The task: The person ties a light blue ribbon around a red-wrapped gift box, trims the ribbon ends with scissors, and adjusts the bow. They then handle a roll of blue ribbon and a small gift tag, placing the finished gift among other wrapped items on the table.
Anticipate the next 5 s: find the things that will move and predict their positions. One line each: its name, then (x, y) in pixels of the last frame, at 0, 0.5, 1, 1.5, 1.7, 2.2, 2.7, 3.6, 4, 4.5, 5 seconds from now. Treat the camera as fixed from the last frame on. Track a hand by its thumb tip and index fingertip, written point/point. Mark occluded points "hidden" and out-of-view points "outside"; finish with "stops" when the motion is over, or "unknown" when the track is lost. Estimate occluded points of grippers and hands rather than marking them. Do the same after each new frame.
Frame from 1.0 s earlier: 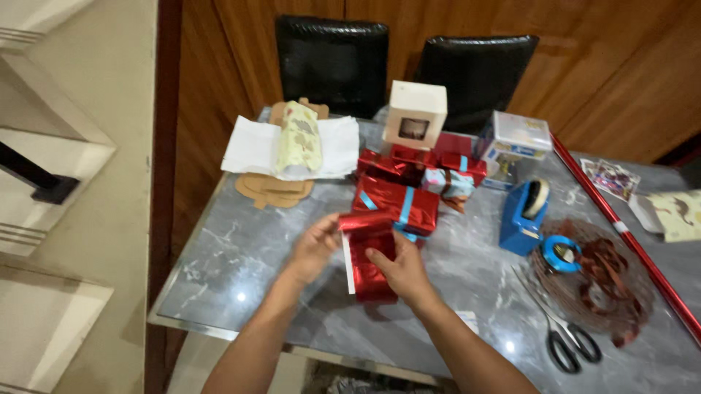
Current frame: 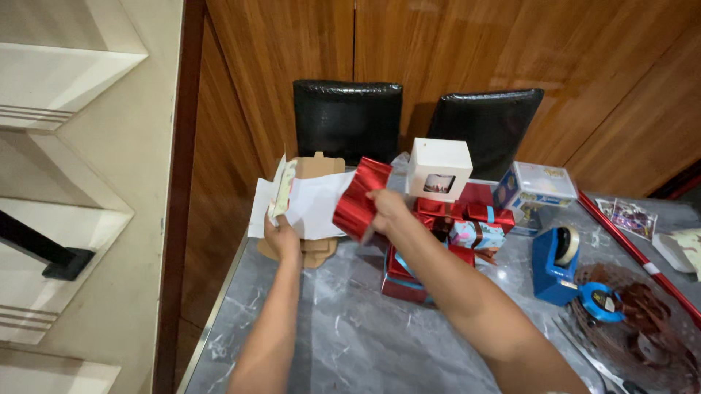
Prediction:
red foil wrapping paper scrap: (360, 199) (320, 199) (337, 205) (338, 206) (345, 200) (320, 194) (293, 188) (301, 209) (273, 193) (275, 201) hidden
cream dinosaur-print wrapping paper: (283, 190) (297, 183) (315, 192) (313, 197) (319, 200) (314, 206) (311, 222) (333, 239) (314, 209) (315, 213) (335, 215)
white paper sheet: (310, 206) (310, 206) (284, 200) (285, 204) (293, 214) (325, 171) (316, 183) (328, 189) (315, 252) (317, 254) (333, 260)
flat brown cardboard piece: (310, 247) (310, 247) (310, 247) (310, 247) (310, 247) (310, 247) (310, 247) (310, 247) (305, 260) (301, 273) (313, 276)
left hand: (280, 212)/(275, 202) (293, 217)/(288, 197) (301, 217)/(295, 199) (268, 228)/(253, 209) (284, 242)/(262, 207) (308, 254)/(297, 221) (301, 244)/(278, 225) (305, 244)/(285, 220) (288, 225)/(269, 212) (298, 222)/(266, 203) (315, 222)/(296, 197)
right hand: (364, 192)/(361, 187) (317, 199)/(310, 194) (351, 176)/(361, 174) (368, 188)/(374, 176) (364, 177)/(358, 169) (345, 160)/(337, 160) (334, 172)/(320, 167) (364, 202)/(362, 192) (329, 166)/(315, 157) (353, 220)/(358, 217) (368, 203)/(369, 205)

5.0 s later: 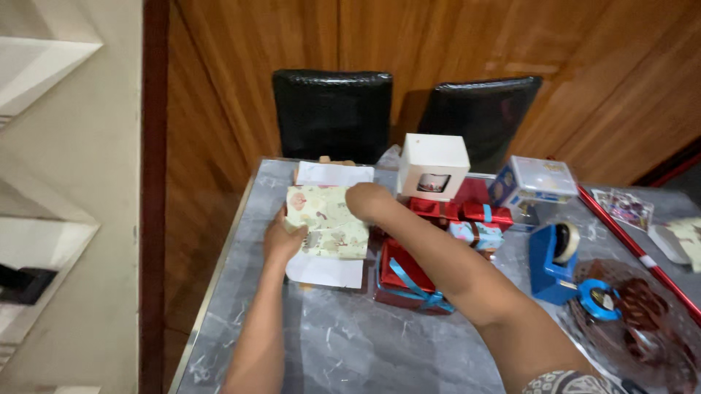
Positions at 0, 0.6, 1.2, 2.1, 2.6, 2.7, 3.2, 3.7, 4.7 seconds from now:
cream dinosaur-print wrapping paper: (326, 221) (353, 228) stops
white paper sheet: (326, 267) (330, 251) (330, 251) (330, 251) (330, 251) (330, 251) (331, 239) stops
red gift box with light blue bow: (411, 279) (411, 279) (421, 281) (420, 279) (426, 289) stops
small white gift tag: hidden outside outside outside outside outside outside outside (578, 372)
left hand: (306, 227)/(284, 202) (369, 290)/(343, 233) (395, 285)/(381, 261) (393, 275)/(377, 272) (393, 299)/(376, 270) (375, 314)/(362, 286) (337, 281)/(344, 269) (349, 284)/(349, 261) (423, 375)/(421, 346)
right hand: (361, 206)/(361, 207) (512, 260)/(509, 234) (461, 299)/(462, 275) (454, 284)/(451, 278) (462, 288)/(464, 276) (467, 293)/(468, 278) (470, 314)/(471, 297) (503, 331)/(499, 318) (579, 377)/(577, 369)

